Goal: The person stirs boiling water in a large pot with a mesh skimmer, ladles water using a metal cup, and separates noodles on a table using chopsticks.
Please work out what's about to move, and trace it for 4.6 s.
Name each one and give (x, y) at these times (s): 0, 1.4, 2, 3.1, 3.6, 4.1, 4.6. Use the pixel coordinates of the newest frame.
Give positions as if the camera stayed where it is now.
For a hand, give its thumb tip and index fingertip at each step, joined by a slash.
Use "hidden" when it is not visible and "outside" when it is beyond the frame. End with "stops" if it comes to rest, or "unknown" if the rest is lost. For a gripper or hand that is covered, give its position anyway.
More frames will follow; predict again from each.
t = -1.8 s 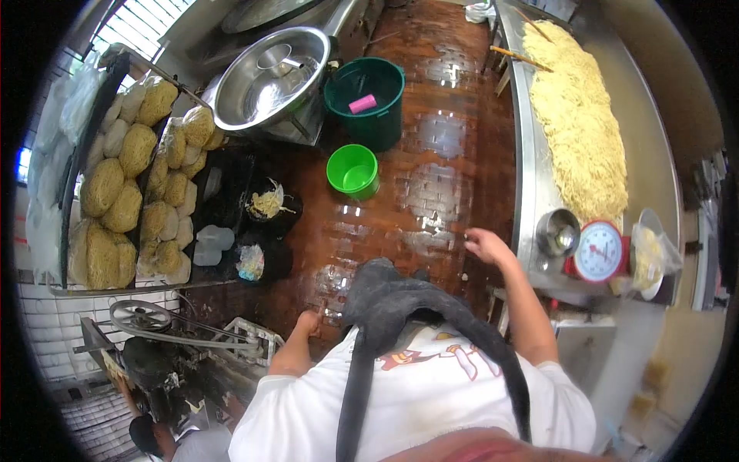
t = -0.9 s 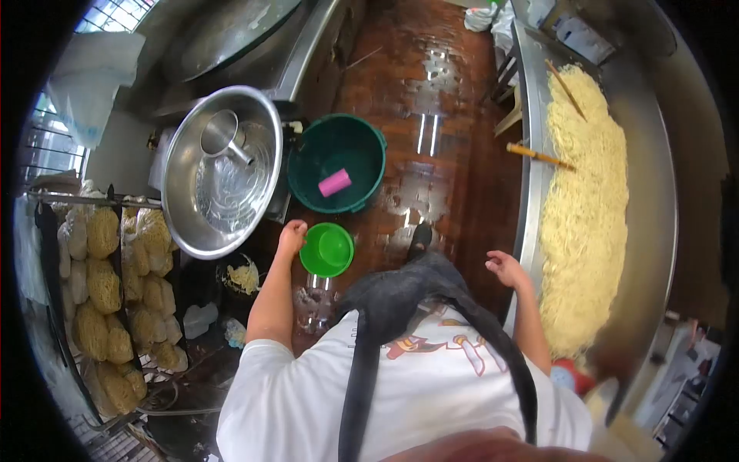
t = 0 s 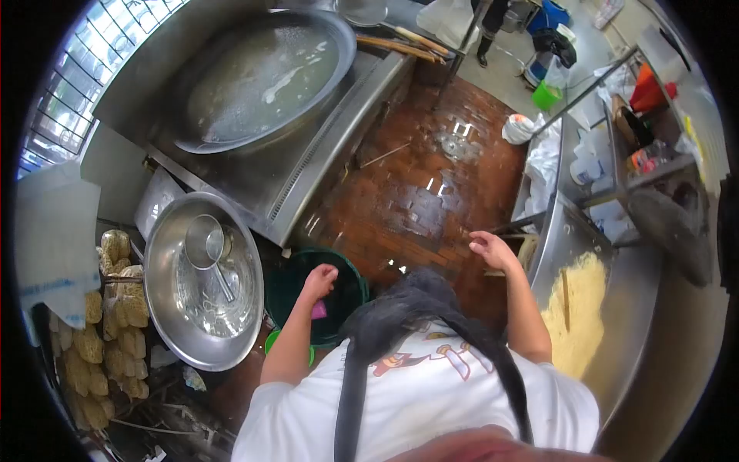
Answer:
mesh skimmer with wooden handle: (390, 27) outside (347, 25) (320, 94) (332, 87) (349, 75) (348, 70)
left hand: (336, 271)/(336, 272) (370, 174)/(368, 180) (364, 220)/(362, 224) (351, 219)/(346, 219) (363, 185)/(358, 186) (391, 124)/(383, 129) (395, 111)/(386, 116)
right hand: (471, 245)/(473, 235) (389, 23)/(392, 15) (366, 65)/(370, 67) (382, 122)/(368, 114) (389, 115)/(372, 107) (390, 97)/(378, 95) (388, 92)/(382, 92)

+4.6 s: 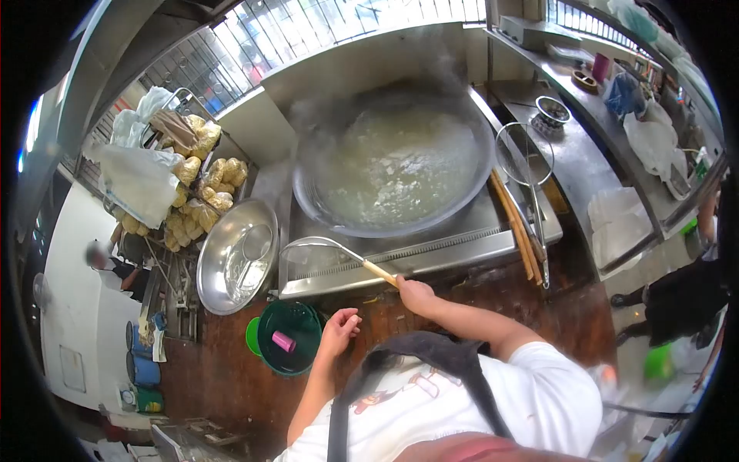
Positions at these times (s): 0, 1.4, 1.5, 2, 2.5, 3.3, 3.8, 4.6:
mesh skimmer with wooden handle: (349, 253) (407, 201) (382, 212) (307, 230) (311, 249) (420, 136) (453, 105) (343, 199)
left hand: (355, 318)/(356, 312) (329, 334)/(330, 329) (324, 333)/(327, 327) (292, 328)/(296, 324) (285, 325)/(290, 321) (296, 305)/(299, 302) (309, 296)/(311, 294) (298, 316)/(301, 312)
right hand: (404, 289)/(403, 283) (411, 244)/(412, 245) (390, 255)/(394, 256) (340, 292)/(346, 281) (359, 310)/(359, 297) (419, 208)/(428, 204) (457, 147)/(462, 148) (360, 243)/(364, 242)

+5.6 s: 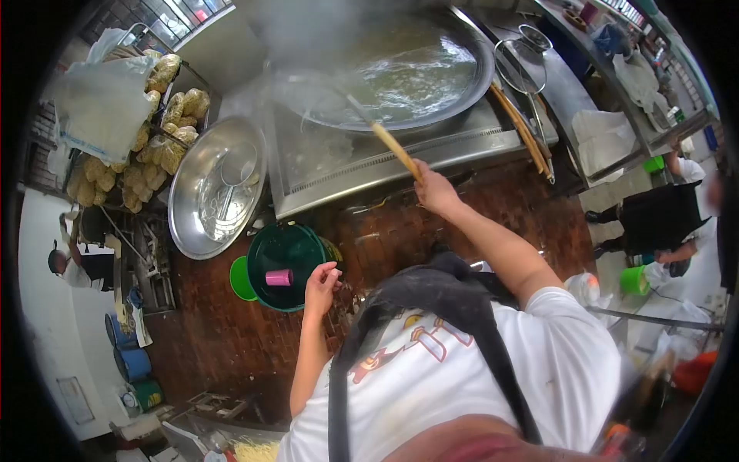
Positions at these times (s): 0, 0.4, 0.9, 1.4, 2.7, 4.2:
mesh skimmer with wooden handle: (356, 105) (484, 50) (422, 99) (368, 105) (443, 97) (371, 97)
left hand: (334, 271)/(335, 264) (358, 257)/(357, 252) (368, 239)/(366, 234) (356, 252)/(354, 246) (360, 258)/(358, 252) (353, 266)/(351, 260)
right hand: (419, 183)/(417, 164) (488, 108)/(496, 103) (426, 143)/(430, 145) (407, 170)/(406, 164) (447, 152)/(448, 155) (430, 174)/(429, 149)

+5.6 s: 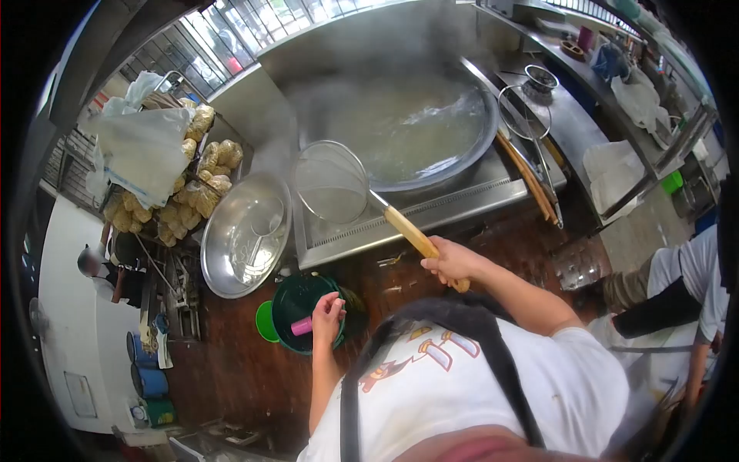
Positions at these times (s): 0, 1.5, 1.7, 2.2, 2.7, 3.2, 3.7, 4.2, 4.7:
mesh skimmer with wooden handle: (373, 196) (455, 149) (404, 168) (340, 192) (383, 116) (448, 68) (411, 110) (380, 151) (363, 176)
left hand: (338, 300)/(338, 294) (354, 302)/(353, 297) (349, 301)/(349, 296) (326, 316)/(327, 311) (339, 278)/(339, 274) (346, 245)/(346, 246) (346, 249)/(345, 249) (334, 290)/(335, 287) (335, 313)/(337, 307)
right hand: (424, 264)/(424, 250) (464, 197)/(466, 201) (414, 222)/(418, 223) (395, 258)/(397, 242) (422, 184)/(424, 170) (466, 93)/(470, 92) (436, 135)/(437, 138) (406, 189)/(410, 190) (398, 231)/(400, 229)

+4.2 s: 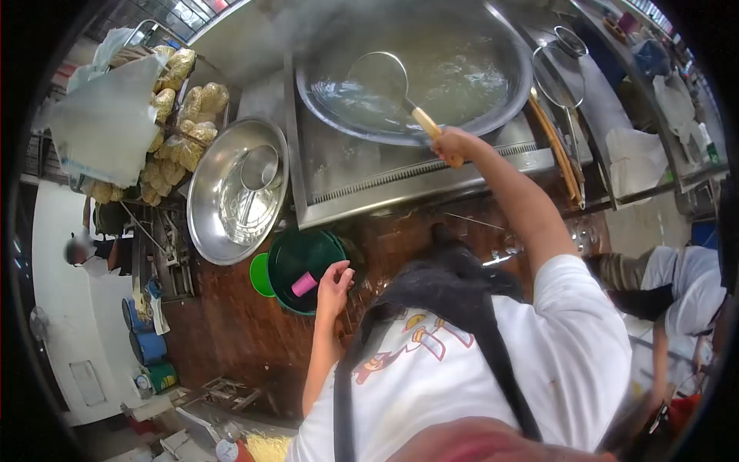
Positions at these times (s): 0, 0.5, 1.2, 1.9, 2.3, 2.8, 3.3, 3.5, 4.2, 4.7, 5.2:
mesh skimmer with wooden handle: (406, 102) (395, 139) (377, 168) (509, 89) (429, 128) (360, 156) (350, 162) (384, 100) (452, 25) (417, 71) (393, 109)
left hand: (350, 271)/(349, 264) (351, 297)/(351, 288) (400, 279)/(396, 271) (393, 281)/(391, 273) (378, 285)/(377, 276) (343, 292)/(344, 284) (350, 269)/(353, 262) (354, 249)/(356, 244) (366, 202)/(365, 201) (363, 220)/(360, 218) (333, 277)/(331, 271)
right hand: (435, 150)/(440, 152) (434, 211)/(435, 207) (456, 224)/(447, 200) (510, 144)/(511, 147) (436, 181)/(438, 183) (425, 242)/(425, 221) (430, 227)/(424, 207) (444, 173)/(442, 154) (474, 53)/(475, 54) (453, 95)/(456, 95) (439, 134)/(440, 136)

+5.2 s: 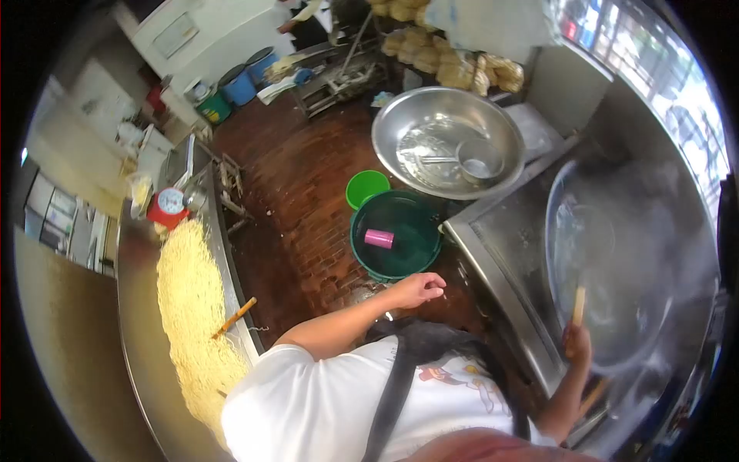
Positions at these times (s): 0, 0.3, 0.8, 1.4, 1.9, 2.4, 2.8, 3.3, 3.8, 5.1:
mesh skimmer with wooden handle: (581, 277) (572, 279) (572, 280) (573, 282) (572, 281) (572, 282) stops
left hand: (441, 292)/(442, 286) (410, 284)/(413, 276) (392, 281)/(394, 275) (390, 284)/(391, 279) (387, 287)/(389, 282) (386, 287)/(388, 281) (388, 288)/(390, 282) (402, 292)/(404, 286) stops
right hand: (571, 324)/(569, 325) (564, 327)/(562, 328) (566, 317)/(566, 324) (564, 317)/(563, 323) (564, 318)/(564, 323) (566, 317)/(564, 320) (561, 322)/(558, 324) (552, 326)/(550, 328) stops

